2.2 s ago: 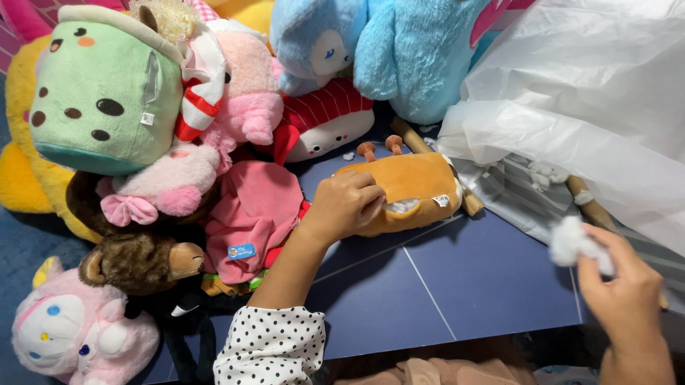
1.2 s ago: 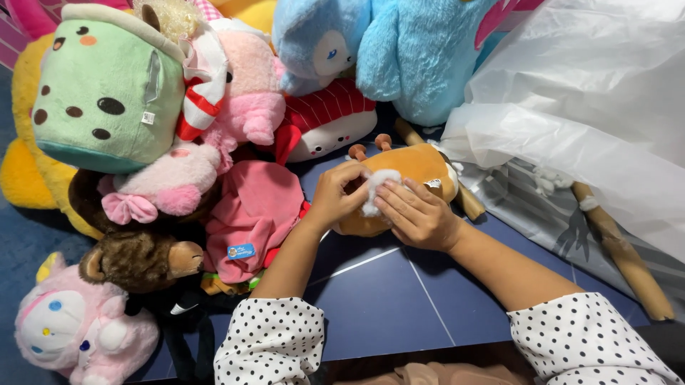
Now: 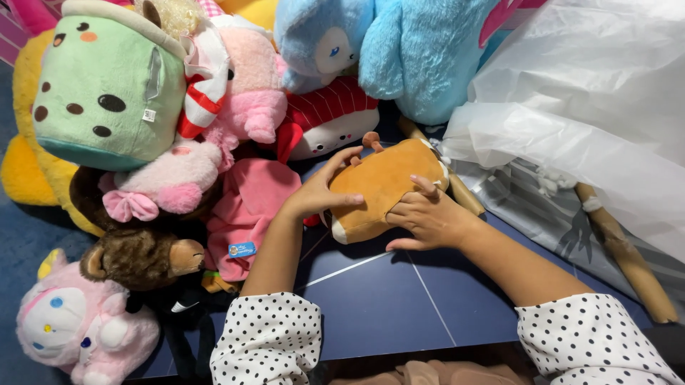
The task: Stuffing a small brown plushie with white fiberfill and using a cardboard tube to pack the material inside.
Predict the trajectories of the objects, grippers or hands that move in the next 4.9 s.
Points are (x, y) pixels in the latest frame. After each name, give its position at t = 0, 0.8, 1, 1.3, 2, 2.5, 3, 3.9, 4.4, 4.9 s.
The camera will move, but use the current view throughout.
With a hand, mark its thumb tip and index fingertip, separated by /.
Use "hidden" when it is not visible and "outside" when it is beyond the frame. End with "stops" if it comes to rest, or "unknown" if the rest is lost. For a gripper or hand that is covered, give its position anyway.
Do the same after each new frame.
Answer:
small brown bread-roll plushie: (385, 189) (400, 185) (398, 184) (405, 185) (404, 182) (402, 181) (397, 180) (400, 183) (404, 184) (391, 180)
left hand: (366, 204)/(360, 150) (370, 206)/(372, 153) (368, 204)/(368, 148) (381, 224)/(386, 156) (369, 196)/(374, 155) (372, 200)/(373, 154) (369, 206)/(370, 155) (371, 200)/(369, 155) (386, 211)/(383, 155) (366, 192)/(361, 151)
right hand: (387, 246)/(390, 220) (384, 235)/(405, 220) (381, 231)/(401, 220) (387, 241)/(393, 222) (390, 231)/(402, 221) (389, 235)/(402, 218) (389, 229)/(398, 216) (393, 224)/(401, 217) (396, 238)/(396, 217) (391, 222)/(394, 209)

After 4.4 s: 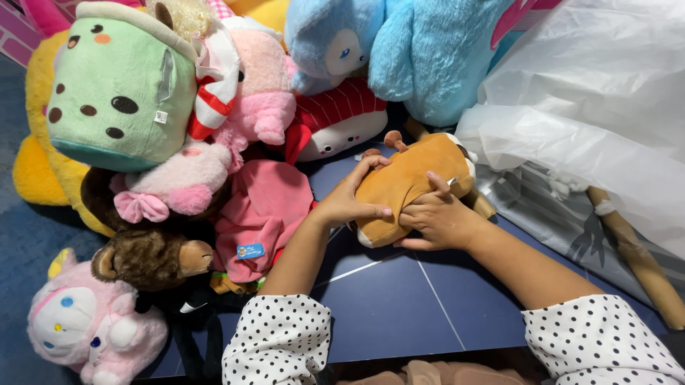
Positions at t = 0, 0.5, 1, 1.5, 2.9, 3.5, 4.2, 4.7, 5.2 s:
small brown bread-roll plushie: (411, 187) (398, 183) (407, 188) (401, 187) (398, 175) (395, 201) (395, 189) (395, 186) (382, 188)
left hand: (394, 215)/(390, 158) (373, 195)/(368, 154) (389, 218)/(384, 162) (379, 211)/(375, 159) (375, 185)/(374, 165) (383, 197)/(382, 164) (368, 186)/(363, 153) (393, 213)/(381, 166) (362, 213)/(362, 168)
right hand: (402, 241)/(402, 220) (398, 226)/(401, 212) (389, 242)/(403, 216) (396, 230)/(394, 211) (410, 209)/(416, 139) (421, 180)/(411, 144) (437, 157)/(431, 143) (408, 206)/(405, 157) (394, 218)/(379, 160)

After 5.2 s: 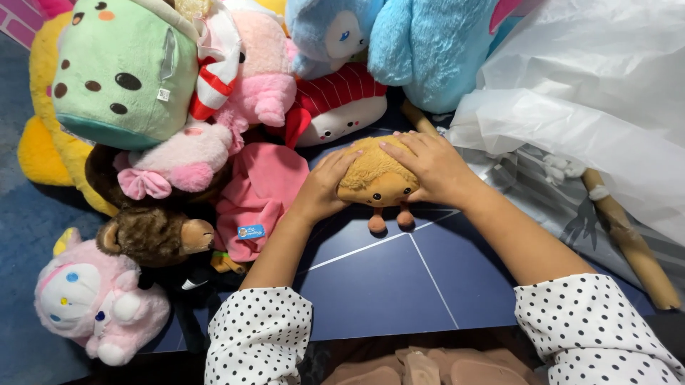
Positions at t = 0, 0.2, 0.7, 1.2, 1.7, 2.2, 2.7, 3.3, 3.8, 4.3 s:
small brown bread-roll plushie: (381, 172) (380, 171) (387, 172) (393, 170) (393, 169) (392, 158) (387, 147) stops
left hand: (361, 196)/(362, 151) (367, 222)/(341, 134) (306, 164)/(338, 131) (331, 167)/(333, 135) (344, 163)/(345, 156) (356, 179)/(342, 151) (364, 177)/(324, 141) (360, 195)/(331, 146) (344, 181)/(335, 169) (340, 178)/(336, 158)
right hand: (392, 202)/(379, 144) (400, 207)/(390, 145) (456, 144)/(420, 122) (443, 143)/(434, 126) (447, 140)/(434, 127) (451, 138)/(439, 125) (421, 203)/(433, 127) (429, 173)/(435, 114) (431, 174)/(430, 118) (428, 167)/(429, 130)

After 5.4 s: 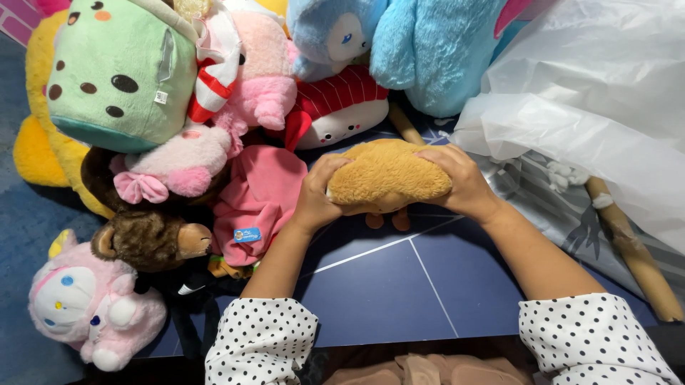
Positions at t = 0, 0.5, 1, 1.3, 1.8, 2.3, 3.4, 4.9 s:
small brown bread-roll plushie: (389, 175) (386, 177) (379, 167) (405, 162) (404, 157) (388, 180) (379, 182) (384, 187)
left hand: (370, 202)/(354, 163) (359, 187)/(353, 151) (368, 194)/(365, 156) (365, 197)/(346, 144) (347, 171)/(362, 136) (378, 201)/(350, 157) (400, 215)/(335, 142) (389, 212)/(382, 155)
right hand: (408, 198)/(412, 154) (405, 207)/(407, 145) (404, 211)/(421, 146) (426, 207)/(434, 139) (406, 193)/(446, 132) (424, 197)/(392, 171) (412, 210)/(414, 142) (406, 224)/(394, 155)

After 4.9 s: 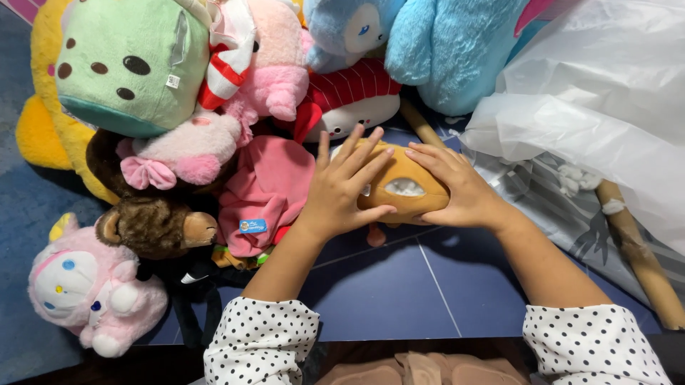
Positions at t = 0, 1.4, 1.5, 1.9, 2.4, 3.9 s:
small brown bread-roll plushie: (394, 184) (390, 189) (390, 187) (388, 184) (384, 192) (368, 145)
left hand: (397, 210)/(394, 152) (381, 190)/(377, 181) (382, 202)/(377, 165) (375, 188)/(366, 173) (355, 168)/(352, 142) (313, 145)/(299, 112)
right hand: (413, 223)/(405, 153) (400, 197)/(401, 173) (397, 206)/(401, 161) (407, 198)/(410, 160) (420, 222)/(422, 145) (441, 162)/(439, 127)

